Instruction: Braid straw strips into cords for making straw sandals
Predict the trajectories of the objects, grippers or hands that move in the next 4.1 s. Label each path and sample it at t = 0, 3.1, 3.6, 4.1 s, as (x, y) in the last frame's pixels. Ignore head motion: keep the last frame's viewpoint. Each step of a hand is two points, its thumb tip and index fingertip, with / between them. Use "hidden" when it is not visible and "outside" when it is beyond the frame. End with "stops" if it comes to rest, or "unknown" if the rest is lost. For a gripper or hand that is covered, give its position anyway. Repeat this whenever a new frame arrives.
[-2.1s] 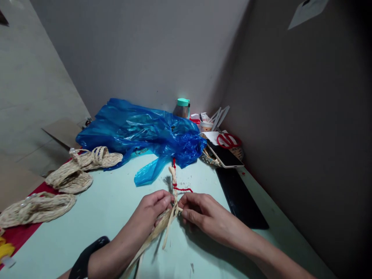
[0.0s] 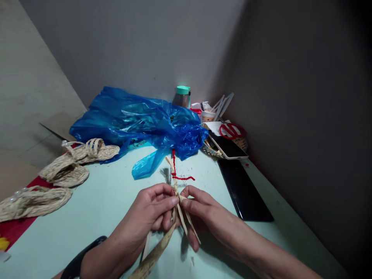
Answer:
right hand: (181, 197)/(181, 207) (179, 214)/(179, 211) (179, 211)/(180, 211) (183, 216)/(184, 219)

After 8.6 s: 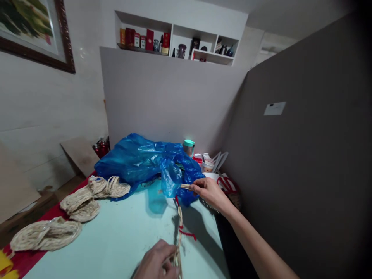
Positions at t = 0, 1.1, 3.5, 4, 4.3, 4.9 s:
braided straw cord tied with red string: (178, 248) (184, 229) stops
left hand: (177, 274)/(183, 266) (156, 163)/(164, 153) (163, 153)/(161, 151) (163, 154)/(162, 152) (163, 156)/(163, 154) (164, 161)/(164, 157)
right hand: (192, 186)/(194, 195) (177, 174)/(178, 173) (166, 163)/(167, 161) (175, 161)/(171, 161) (173, 163)/(171, 162) (204, 156)/(204, 159)

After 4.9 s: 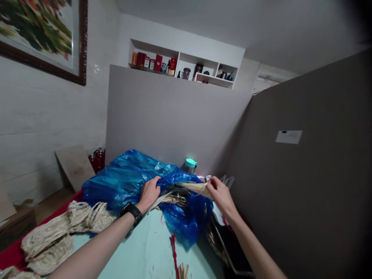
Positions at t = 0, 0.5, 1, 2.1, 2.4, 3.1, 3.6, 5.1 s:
wide dried straw husk: (195, 188) (234, 192) (194, 204) (198, 234) (197, 235) (194, 238) (194, 241) (191, 237)
left hand: (162, 184)/(162, 178) (150, 215)/(164, 208) (201, 212)/(202, 212) (205, 236)/(200, 232) (205, 234)/(199, 230) (195, 236)/(192, 219) (202, 235)/(198, 234) (195, 226)/(194, 227)
right hand: (208, 183)/(208, 187) (261, 199)/(261, 200) (217, 241)/(214, 242) (200, 244)/(196, 232) (204, 241)/(198, 234) (205, 242)/(200, 243) (199, 252)/(200, 246) (199, 259)/(199, 255)

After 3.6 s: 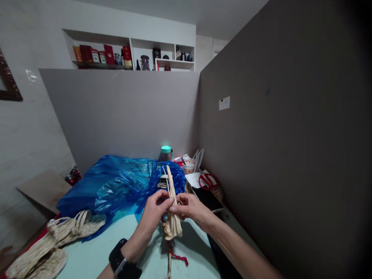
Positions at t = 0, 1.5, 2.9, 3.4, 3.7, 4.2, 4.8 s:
braided straw cord tied with red string: (169, 267) (169, 267) (168, 276) (160, 275) (161, 268) (162, 271) (158, 278)
wide dried straw husk: (173, 207) (175, 206) (219, 197) stops
thin straw strip: hidden (159, 205) outside outside outside outside outside
left hand: (174, 199)/(172, 200) (167, 194)/(168, 196) outside (165, 277)/outside (164, 277)/outside (165, 274)/(165, 278) outside
right hand: (170, 210)/(175, 207) (180, 217)/(180, 215) (175, 233)/(176, 244) outside outside outside outside

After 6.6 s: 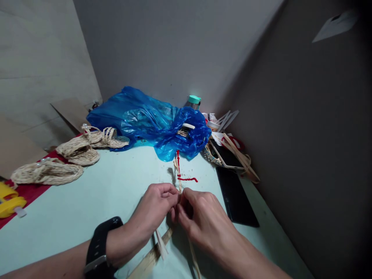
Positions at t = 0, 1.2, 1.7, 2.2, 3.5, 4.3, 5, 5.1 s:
braided straw cord tied with red string: (180, 190) (177, 192) (179, 194) (178, 192) (180, 194) (178, 193) (177, 198) (177, 198)
left hand: (182, 197)/(182, 203) (183, 195)/(177, 183) (175, 199)/(181, 183) (181, 229)/(184, 238) (182, 201)/(179, 214) (183, 199)/(180, 212) (183, 205)/(187, 206) (184, 205)/(185, 204)
right hand: (181, 207)/(184, 215) (178, 197)/(178, 216) (181, 198)/(192, 219) (178, 198)/(172, 213) (194, 214)/(184, 206) (182, 220)/(177, 217) (178, 199)/(180, 213) (176, 200)/(178, 210)

